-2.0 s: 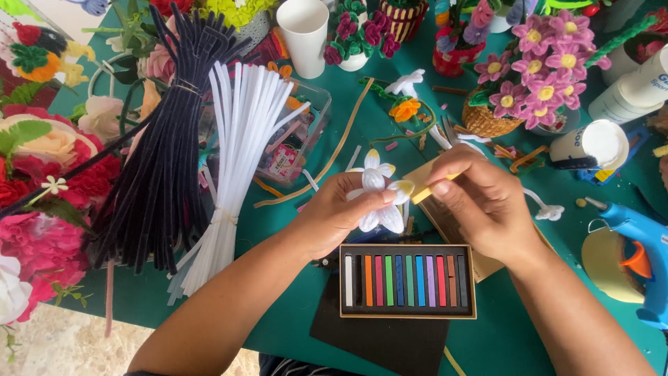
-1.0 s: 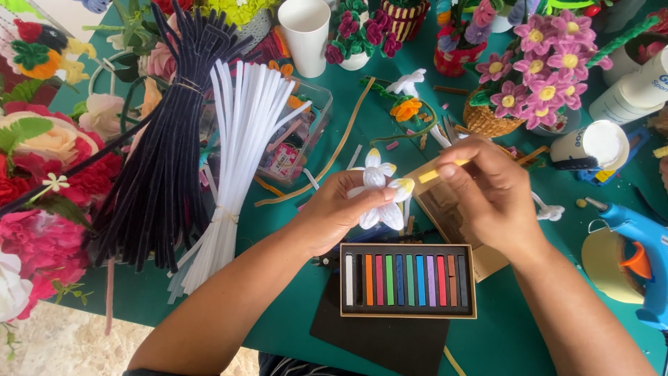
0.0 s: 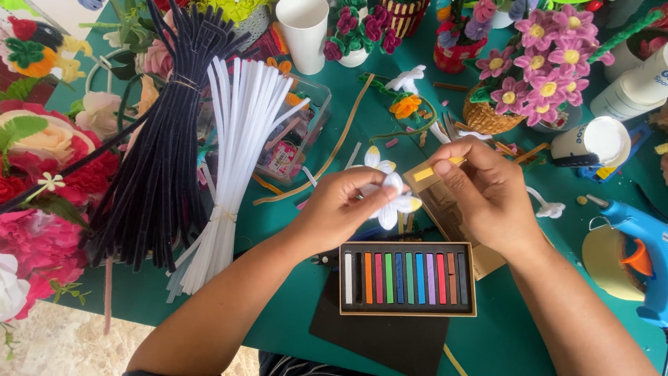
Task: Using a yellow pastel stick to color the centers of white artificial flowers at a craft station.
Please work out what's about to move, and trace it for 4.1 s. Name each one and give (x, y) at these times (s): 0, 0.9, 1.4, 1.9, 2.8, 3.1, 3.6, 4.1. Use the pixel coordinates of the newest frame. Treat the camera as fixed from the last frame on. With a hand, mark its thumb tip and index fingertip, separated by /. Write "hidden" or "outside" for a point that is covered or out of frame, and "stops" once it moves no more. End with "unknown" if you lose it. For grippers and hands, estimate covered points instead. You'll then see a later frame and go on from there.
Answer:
white pipe-cleaner flower with yellow petal tips: (391, 201) (392, 220) (391, 221) (393, 221) (394, 235) (395, 240) (395, 245) (392, 249)
yellow pastel stick: (438, 168) (418, 188) (420, 190) (425, 185) (427, 194) (425, 201) (425, 215) (429, 212)
left hand: (393, 198)/(405, 195) (401, 217)/(398, 216) (401, 220)/(397, 216) (401, 219)/(395, 219) (401, 234)/(410, 232) (402, 239)/(413, 239) (402, 246)/(412, 246) (398, 247)/(412, 247)
right hand: (439, 164)/(431, 162) (417, 185)/(409, 185) (418, 186)/(411, 187) (424, 180)/(418, 177) (430, 189)/(420, 192) (426, 196)/(418, 200) (425, 207)/(417, 213) (433, 202)/(422, 210)

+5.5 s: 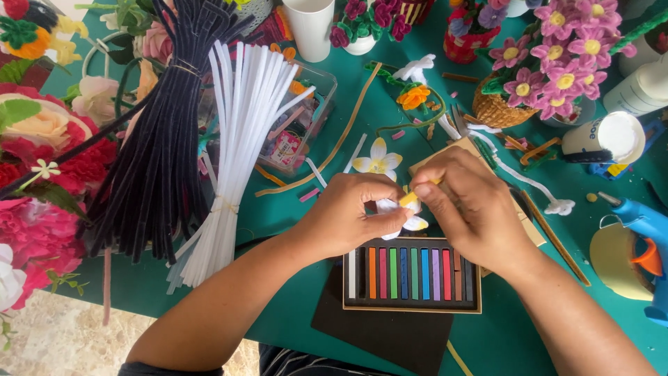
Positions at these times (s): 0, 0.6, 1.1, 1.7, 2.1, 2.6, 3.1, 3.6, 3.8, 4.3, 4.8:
white pipe-cleaner flower with yellow petal tips: (400, 217) (398, 216) (399, 216) (401, 224) (401, 230) (401, 230) (398, 201) (402, 193) (401, 202) (401, 214) (398, 213)
yellow pastel stick: (420, 191) (425, 189) (441, 184) (443, 189) (439, 202) (440, 192) (464, 151) (466, 153) (447, 171) (443, 179) (425, 186)
left hand: (411, 216)/(403, 213) (409, 213)/(403, 212) (411, 214)/(411, 214) (410, 223)/(417, 221) (409, 228)/(418, 224) (408, 228)/(419, 225) (403, 209)/(400, 169) (401, 198)/(407, 186) (404, 204)/(405, 196) (407, 219)/(406, 209) (404, 216)/(401, 203)
right hand: (419, 187)/(416, 190) (427, 184)/(419, 184) (443, 177)/(435, 179) (445, 186)/(434, 188) (441, 198)/(430, 199) (444, 184)/(434, 189) (466, 144)/(459, 145) (464, 151)/(458, 148) (445, 168)/(438, 166) (441, 173)/(436, 176) (423, 181)/(421, 182)

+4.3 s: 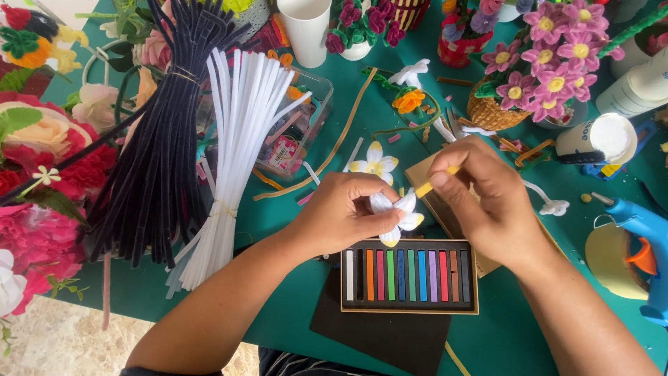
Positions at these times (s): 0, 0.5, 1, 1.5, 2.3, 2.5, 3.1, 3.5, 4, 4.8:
yellow pastel stick: (437, 181) (419, 188) (426, 185) (429, 177) (455, 158) (452, 162) (428, 181) (434, 185) (444, 191) (445, 176)
right hand: (435, 175)/(431, 178) (418, 183)/(416, 184) (425, 178)/(421, 179) (429, 170)/(425, 169) (463, 133)/(451, 154) (452, 148)/(449, 158) (430, 183)/(436, 178) (436, 190)/(448, 185) (440, 192)/(448, 184) (439, 175)/(446, 171)

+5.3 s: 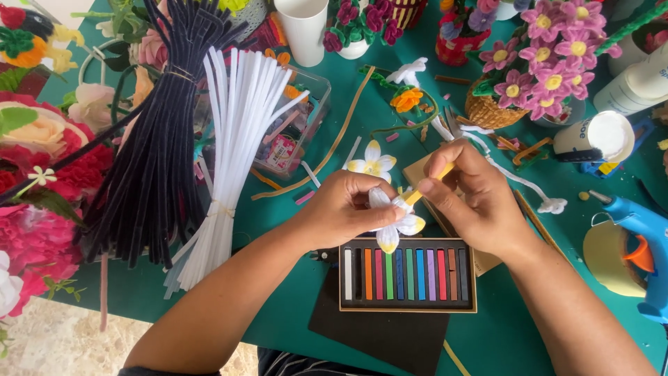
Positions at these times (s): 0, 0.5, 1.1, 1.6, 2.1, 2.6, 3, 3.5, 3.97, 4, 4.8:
yellow pastel stick: (430, 184) (442, 185) (445, 186) (440, 179) (436, 189) (438, 171) (439, 174) (437, 169) (434, 186) (433, 183) (444, 180)
left hand: (401, 216)/(402, 216) (401, 215)/(399, 219) (397, 220)/(398, 223) (397, 225)/(403, 225) (405, 222)/(404, 218) (404, 216)/(398, 205) (402, 213)/(398, 205) (402, 211)/(396, 202) (401, 210)/(401, 206) (401, 210)/(401, 208) (402, 216)/(403, 213)
right hand: (423, 184)/(430, 181) (437, 184)/(444, 179) (442, 183)/(451, 182) (435, 179)/(444, 177) (432, 190)/(441, 186) (434, 164)/(441, 166) (435, 171)/(444, 171) (434, 166)/(442, 167) (430, 183)/(442, 178) (428, 184)/(440, 179) (437, 179)/(448, 178)

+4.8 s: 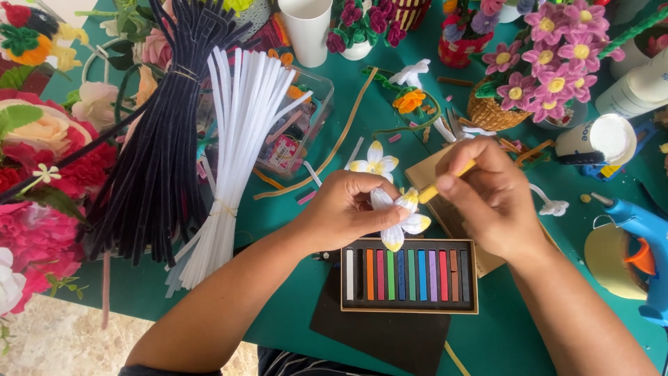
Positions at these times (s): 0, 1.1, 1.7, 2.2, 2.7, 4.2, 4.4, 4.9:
white pipe-cleaner flower with yellow petal tips: (399, 217) (396, 190) (402, 215) (401, 218) (400, 221) stops
yellow pastel stick: (447, 181) (469, 150) (441, 174) (448, 172) (434, 182) (439, 184) (448, 176) (446, 180)
left hand: (405, 216)/(406, 214) (394, 187)/(406, 177) (408, 212)/(405, 205) (407, 222)/(402, 211) stops
right hand: (440, 180)/(451, 179) (464, 147)/(473, 136) (444, 171)/(441, 168) (444, 173)/(446, 165) (429, 182)/(428, 176) (433, 187)/(435, 178) (443, 176)/(445, 169) (439, 181)/(442, 173)

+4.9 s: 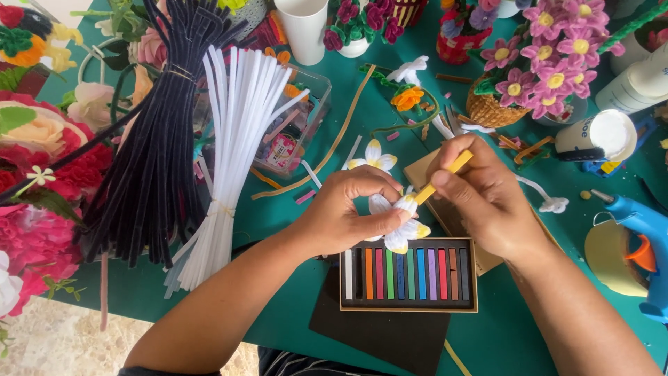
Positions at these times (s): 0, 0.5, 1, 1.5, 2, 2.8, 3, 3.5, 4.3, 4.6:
white pipe-cleaner flower with yellow petal tips: (399, 222) (398, 230) (397, 229) (403, 222) (401, 221) (403, 220) (403, 216) (403, 214) (406, 213) (404, 197)
yellow pastel stick: (444, 178) (447, 186) (454, 181) (453, 170) (440, 181) (448, 178) (452, 169) (451, 166) (455, 168) (475, 150)
left hand: (403, 220)/(402, 208) (405, 219)/(409, 216) (404, 217)/(411, 217) (409, 219)/(402, 209) (410, 219)/(405, 209) (410, 221)/(403, 211) (407, 221)/(401, 208) (407, 221)/(401, 207) (406, 211)/(410, 203) (399, 201)/(402, 186)
right hand: (437, 178)/(440, 170) (443, 184)/(448, 180) (450, 181)/(456, 174) (446, 171)/(451, 163) (434, 182)/(438, 171) (443, 175)/(446, 172) (448, 166)/(452, 162) (444, 164)/(450, 161) (452, 165)/(459, 162) (475, 146)/(483, 140)

